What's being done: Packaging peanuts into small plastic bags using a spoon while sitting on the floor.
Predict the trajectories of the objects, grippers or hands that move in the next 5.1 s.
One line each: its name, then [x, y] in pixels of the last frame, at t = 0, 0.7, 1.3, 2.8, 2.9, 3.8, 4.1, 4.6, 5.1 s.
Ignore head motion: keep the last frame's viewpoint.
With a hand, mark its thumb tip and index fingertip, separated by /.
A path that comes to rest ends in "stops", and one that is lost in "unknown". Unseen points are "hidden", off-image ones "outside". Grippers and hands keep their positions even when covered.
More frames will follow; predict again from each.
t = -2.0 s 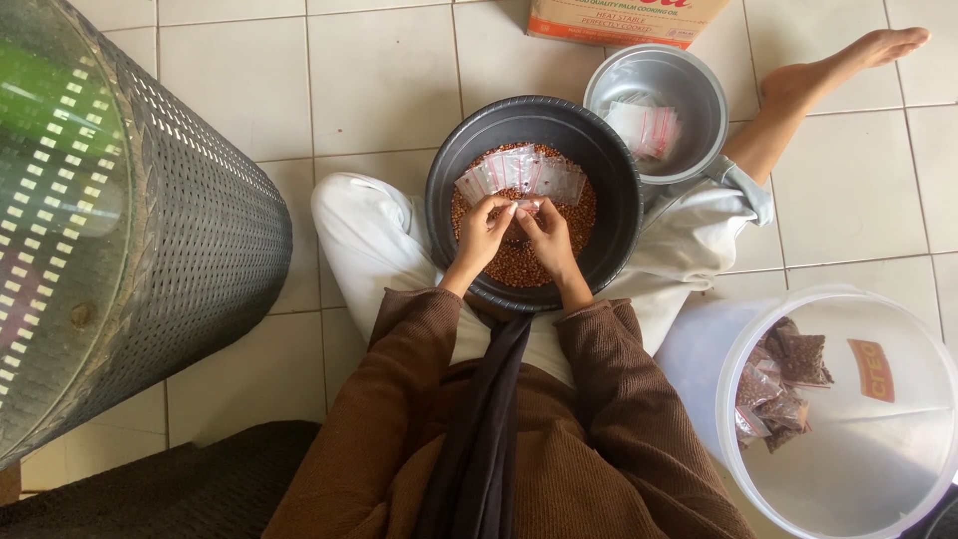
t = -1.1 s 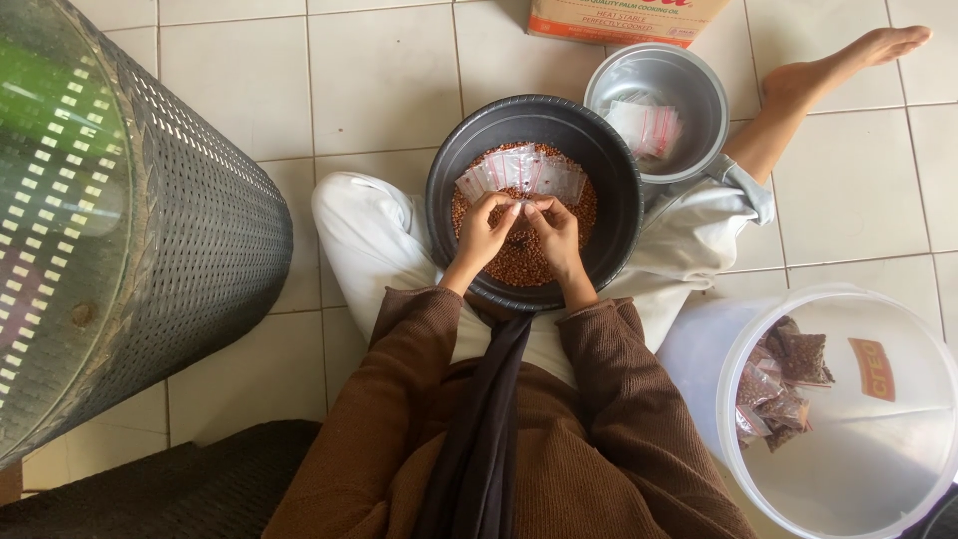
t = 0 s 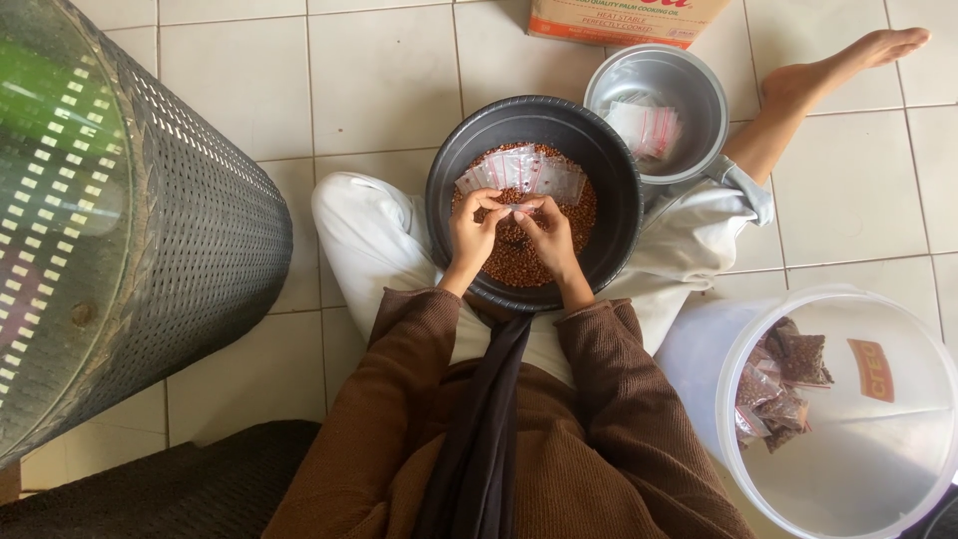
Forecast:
small clear plastic bag of peanuts: [512, 226] [513, 228] [512, 225] [657, 192] [648, 184] hidden hidden hidden hidden
small clear plastic zip bag: hidden hidden hidden hidden hidden hidden [536, 176] [539, 167] [520, 198]
left hand: [508, 208]/[501, 196] [513, 207]/[502, 193] [507, 203]/[499, 190] [626, 217]/[647, 173] [617, 212]/[638, 162] [553, 219]/[560, 164] [524, 200]/[518, 168] [515, 187]/[508, 179] [513, 188]/[508, 179]
right hand: [512, 215]/[521, 209] [514, 217]/[518, 211] [508, 219]/[514, 206] [658, 214]/[731, 159] [648, 197]/[716, 136] [549, 206]/[564, 163] [555, 184]/[561, 173] [559, 178]/[566, 168] [530, 194]/[548, 182]

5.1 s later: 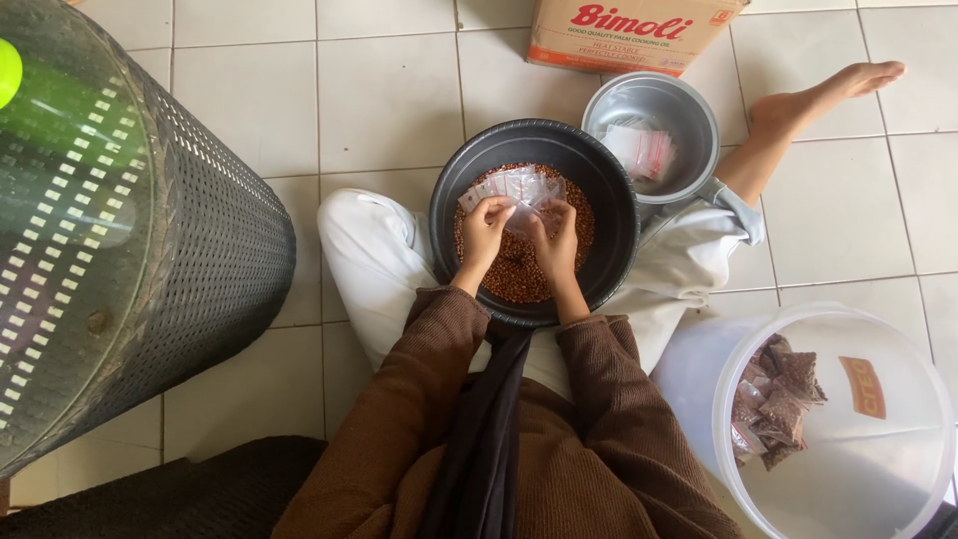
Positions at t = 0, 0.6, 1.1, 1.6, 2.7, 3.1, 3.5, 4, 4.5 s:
small clear plastic zip bag: [521, 217] [520, 233] [523, 236] [532, 240] [520, 240] [412, 232] [345, 207] [458, 220] [488, 271]
black basin of peanuts: [533, 222] [533, 222] [533, 222] [533, 222] [533, 222] [533, 222] [516, 200] [516, 208] [516, 208]
left hand: [515, 207]/[509, 198] [523, 216]/[518, 218] [526, 216]/[520, 214] [524, 215]/[523, 218] [510, 204]/[514, 214] [368, 213]/[370, 193] [308, 208]/[307, 188] [435, 207]/[442, 172] [495, 235]/[519, 248]
right hand: [531, 213]/[548, 202] [528, 215]/[532, 217] [532, 216]/[533, 232] [528, 217]/[526, 220] [586, 201]/[603, 187] [584, 176]/[625, 171] [411, 245]/[437, 212] [524, 214]/[535, 202] [504, 256]/[510, 254]

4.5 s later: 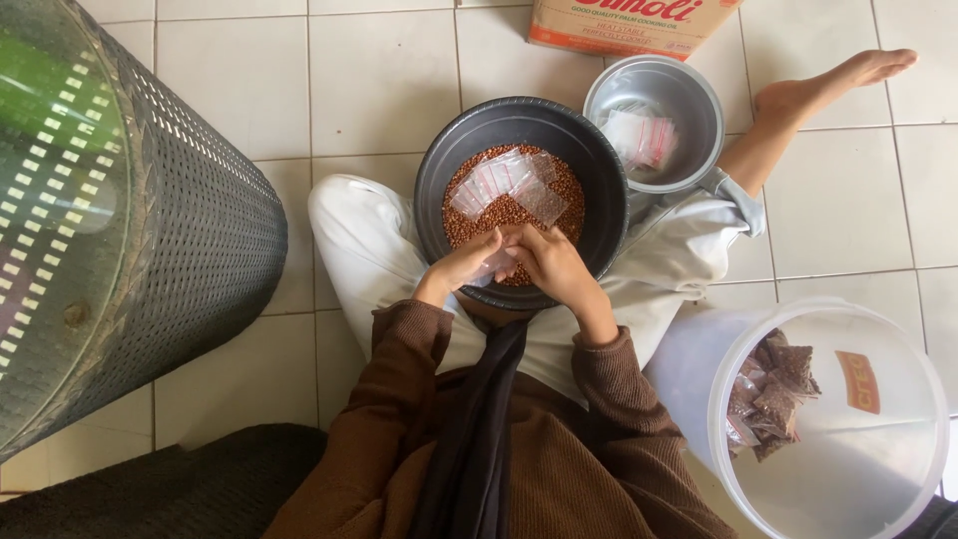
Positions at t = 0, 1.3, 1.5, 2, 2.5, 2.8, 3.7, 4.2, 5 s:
small clear plastic zip bag: [491, 264] [495, 257] [484, 229] [487, 218] [495, 220] [495, 215] [498, 240] [497, 239] [487, 226]
small black spoon: [509, 240] [509, 240] [509, 240] [519, 244] [537, 200] [534, 218] [551, 184] [538, 185] [547, 199]
left hand: [499, 227]/[522, 241] [502, 233]/[523, 232] [481, 209]/[491, 200] [477, 194]/[497, 189] [489, 193]/[500, 191] [485, 190]/[496, 185] [490, 205]/[520, 216] [489, 207]/[512, 217] [471, 194]/[505, 199]
right hand: [508, 249]/[514, 247] [530, 237]/[529, 223] [528, 270]/[533, 274] [511, 251]/[513, 244] [562, 187]/[566, 188] [548, 201]/[550, 202] [587, 164]/[584, 160] [560, 164]/[559, 157] [565, 181]/[570, 184]

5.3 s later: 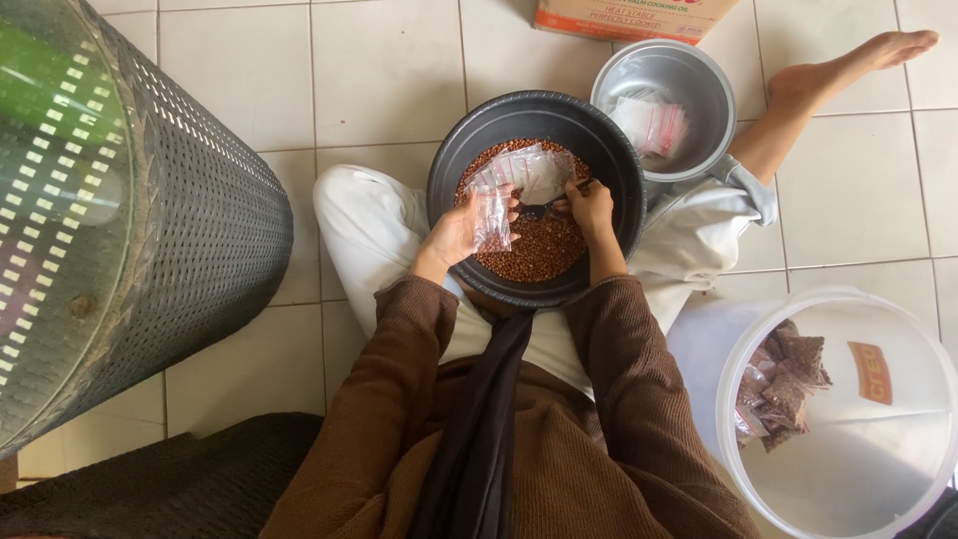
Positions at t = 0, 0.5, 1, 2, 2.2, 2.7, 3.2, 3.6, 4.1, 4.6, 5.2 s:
small black spoon: [551, 204] [554, 208] [556, 176] [541, 187] [539, 190] [536, 210] [542, 202] [549, 175] [513, 188] [540, 185] [530, 230]
left hand: [476, 186]/[508, 190] [480, 188]/[513, 190] [489, 199]/[521, 205] [456, 180]/[491, 173] [457, 179]/[493, 173] [457, 179]/[493, 173] [464, 183]/[498, 178] [480, 199]/[513, 202] [479, 198]/[511, 204] [468, 190]/[509, 193] [470, 189]/[503, 181]
right hand: [561, 185]/[570, 188] [571, 186]/[570, 186] [592, 156]/[588, 154] [565, 169]/[570, 174] [561, 176]/[576, 186] [540, 199]/[557, 196] [565, 183]/[570, 185] [584, 151]/[588, 152] [512, 187]/[520, 178] [564, 169]/[573, 169] [537, 216]/[555, 209]

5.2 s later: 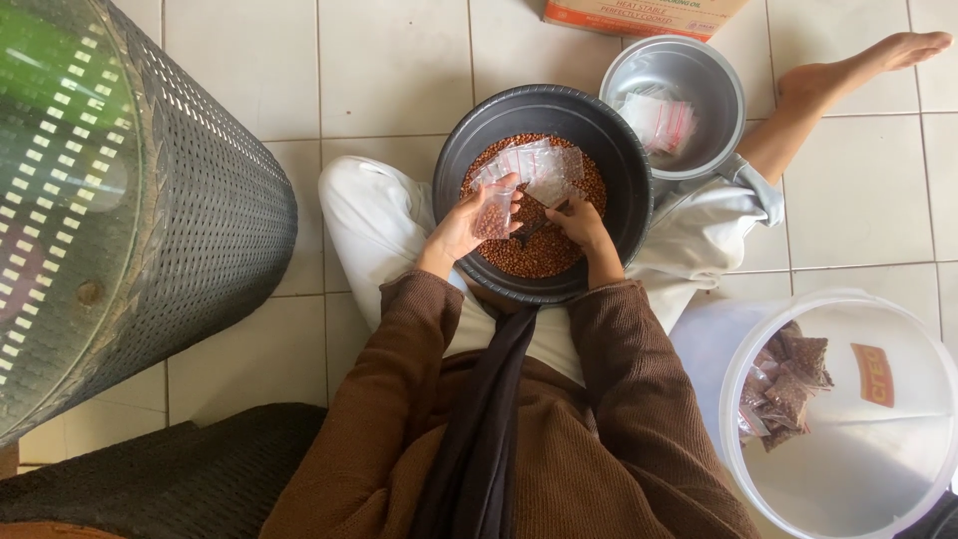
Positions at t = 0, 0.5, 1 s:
small black spoon: [537, 225] [550, 213] [550, 171]
left hand: [481, 181]/[513, 174] [477, 183]/[512, 179] [490, 196]/[520, 198]
right hand: [545, 211]/[563, 204] [572, 196]/[575, 198] [586, 158]/[590, 156]

